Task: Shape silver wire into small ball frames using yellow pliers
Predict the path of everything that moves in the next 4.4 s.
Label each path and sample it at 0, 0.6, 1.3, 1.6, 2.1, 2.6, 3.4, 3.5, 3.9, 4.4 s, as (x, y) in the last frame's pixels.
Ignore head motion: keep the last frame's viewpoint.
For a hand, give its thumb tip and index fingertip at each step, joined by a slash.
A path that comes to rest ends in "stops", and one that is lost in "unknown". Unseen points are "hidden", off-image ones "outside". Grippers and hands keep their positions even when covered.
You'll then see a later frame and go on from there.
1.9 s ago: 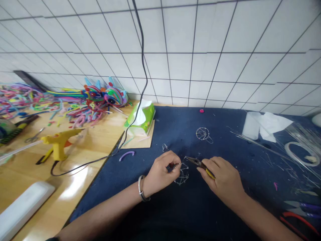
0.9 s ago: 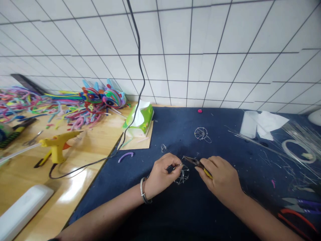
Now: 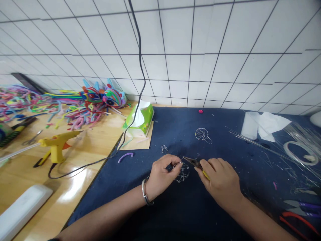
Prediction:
yellow-handled pliers: (199, 166) (199, 166) (201, 165) (209, 162) (195, 169) (197, 164) (206, 174) (211, 168) (205, 172) (205, 175)
silver wire ball frame: (181, 173) (180, 172) (179, 172) (179, 186) (183, 186) (184, 181) (184, 175) (185, 175) (184, 179) (184, 183)
left hand: (179, 164)/(180, 166) (179, 164)/(180, 165) (180, 162)/(181, 163) (185, 175)/(184, 175) (188, 176)/(191, 177) (186, 171)/(187, 172) (184, 164)/(185, 165) (185, 166)/(186, 167) (185, 169)/(186, 171) (186, 172)/(187, 174)
right hand: (201, 170)/(201, 163) (200, 169)/(200, 165) (203, 168)/(203, 162) (206, 164)/(204, 159) (192, 170)/(195, 173) (194, 167)/(194, 168) (208, 176)/(207, 172) (209, 172)/(209, 168) (206, 175)/(206, 171) (208, 178)/(206, 172)

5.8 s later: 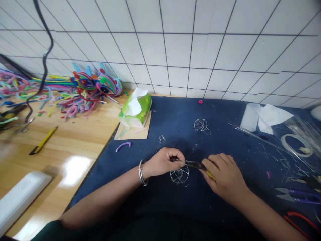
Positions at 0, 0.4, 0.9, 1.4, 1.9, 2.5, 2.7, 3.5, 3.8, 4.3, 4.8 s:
silver wire ball frame: (179, 173) (180, 173) (180, 173) (183, 171) (185, 171) (186, 169) (186, 169) (184, 174) (185, 171) (185, 167) (186, 164)
left hand: (184, 164)/(184, 165) (184, 163)/(183, 164) (184, 163)/(183, 165) (182, 161)/(182, 163) (182, 161)/(183, 163) (182, 159)/(182, 162) (182, 160)/(182, 162) (186, 163)/(184, 165) (183, 161)/(182, 163) (182, 160)/(183, 162) (181, 157)/(183, 160)

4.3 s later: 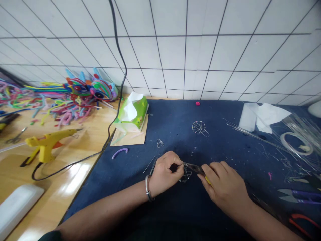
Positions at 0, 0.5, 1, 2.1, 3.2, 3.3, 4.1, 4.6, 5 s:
yellow-handled pliers: (201, 171) (199, 171) (199, 171) (199, 171) (203, 171) (203, 170) (206, 164) (201, 168) (201, 167)
silver wire ball frame: (184, 173) (185, 170) (185, 170) (185, 170) (179, 181) (179, 181) (180, 172) (182, 169) (182, 168)
left hand: (180, 165)/(181, 168) (180, 163)/(181, 165) (179, 163)/(182, 166) (179, 162)/(181, 165) (184, 168)/(186, 170) (184, 167)/(187, 169) (181, 160)/(182, 163) stops
right hand: (204, 177)/(203, 168) (201, 177)/(201, 167) (201, 176)/(202, 168) (201, 175)/(201, 168) (206, 172)/(203, 166) (206, 172)/(203, 166) (207, 169)/(206, 163) (203, 173)/(202, 165) (203, 172)/(203, 164)

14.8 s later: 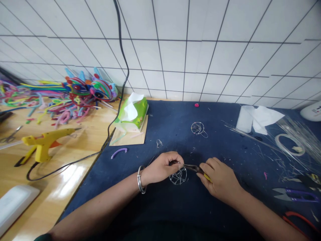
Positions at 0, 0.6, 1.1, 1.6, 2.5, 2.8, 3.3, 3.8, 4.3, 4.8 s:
yellow-handled pliers: (200, 170) (201, 169) (201, 171) (200, 170) (200, 164) (202, 160) (204, 159) (204, 164) (197, 165) (198, 164)
silver wire ball frame: (178, 175) (178, 175) (178, 174) (179, 175) (182, 173) (186, 177) (184, 173) (184, 172) (185, 174) (185, 175)
left hand: (182, 165)/(183, 169) (183, 165)/(183, 169) (182, 165)/(183, 169) (182, 166)/(182, 169) (183, 164)/(183, 165) (185, 171)/(189, 164) (182, 167)/(187, 164) (180, 165)/(182, 166) (180, 168)/(182, 168) (182, 169)/(187, 169)
right hand: (202, 173)/(201, 171) (202, 173)/(201, 170) (203, 173)/(203, 170) (201, 173)/(202, 172) (196, 171)/(195, 168) (199, 167)/(197, 164) (200, 166)/(198, 162) (202, 170)/(200, 169) (195, 170)/(192, 169) (197, 170)/(194, 169)

